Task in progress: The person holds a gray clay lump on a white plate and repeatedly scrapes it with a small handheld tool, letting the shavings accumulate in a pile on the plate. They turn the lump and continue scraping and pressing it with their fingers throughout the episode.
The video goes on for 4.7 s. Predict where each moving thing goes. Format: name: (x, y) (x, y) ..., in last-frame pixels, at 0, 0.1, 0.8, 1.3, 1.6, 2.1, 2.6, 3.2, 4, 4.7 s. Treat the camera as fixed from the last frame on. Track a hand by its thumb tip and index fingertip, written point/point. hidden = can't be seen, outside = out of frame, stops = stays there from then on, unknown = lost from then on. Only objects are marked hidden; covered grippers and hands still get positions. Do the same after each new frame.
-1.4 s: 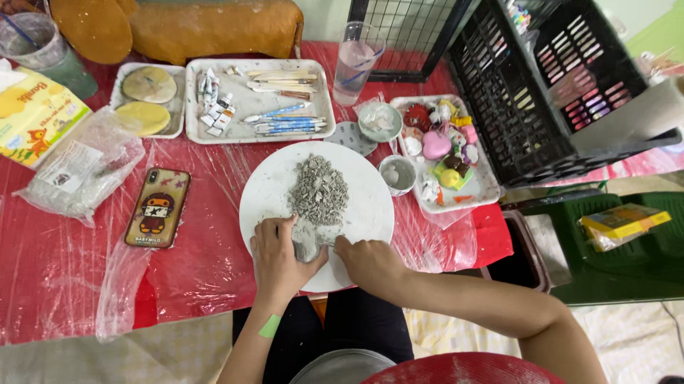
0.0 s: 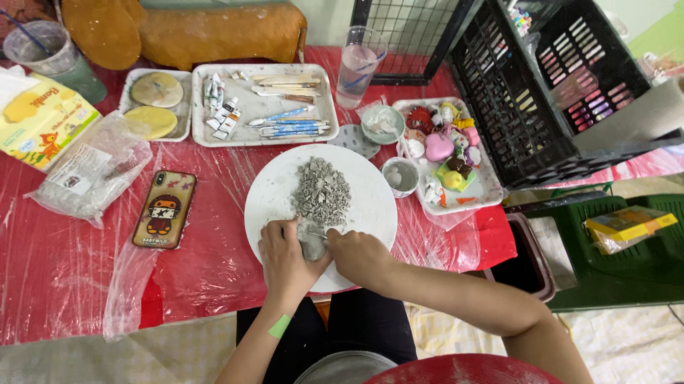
gray clay lump: (311, 242) (314, 242) (301, 251) (297, 246) (301, 254) (308, 257) (310, 254) (311, 256) (306, 253) (304, 252)
small clay scraping tool: (323, 237) (322, 232) (343, 220) (348, 234) (336, 262) (336, 257) (353, 254) (342, 261) (327, 258) (331, 243)
left hand: (331, 250)/(298, 217) (331, 246)/(298, 215) (314, 267)/(307, 224) (326, 265)/(329, 245) (320, 270)/(298, 228) (326, 264)/(306, 228) (329, 261)/(306, 225) (329, 261)/(307, 225) (323, 259)/(303, 224) (321, 263)/(307, 224)
right hand: (339, 251)/(341, 243) (324, 241)/(332, 244) (345, 232)/(346, 234) (354, 247)/(345, 226) (355, 273)/(344, 258) (356, 276)/(346, 260) (360, 263)/(361, 258) (357, 264)/(361, 280) (335, 260)/(343, 274) (339, 252)/(351, 251)

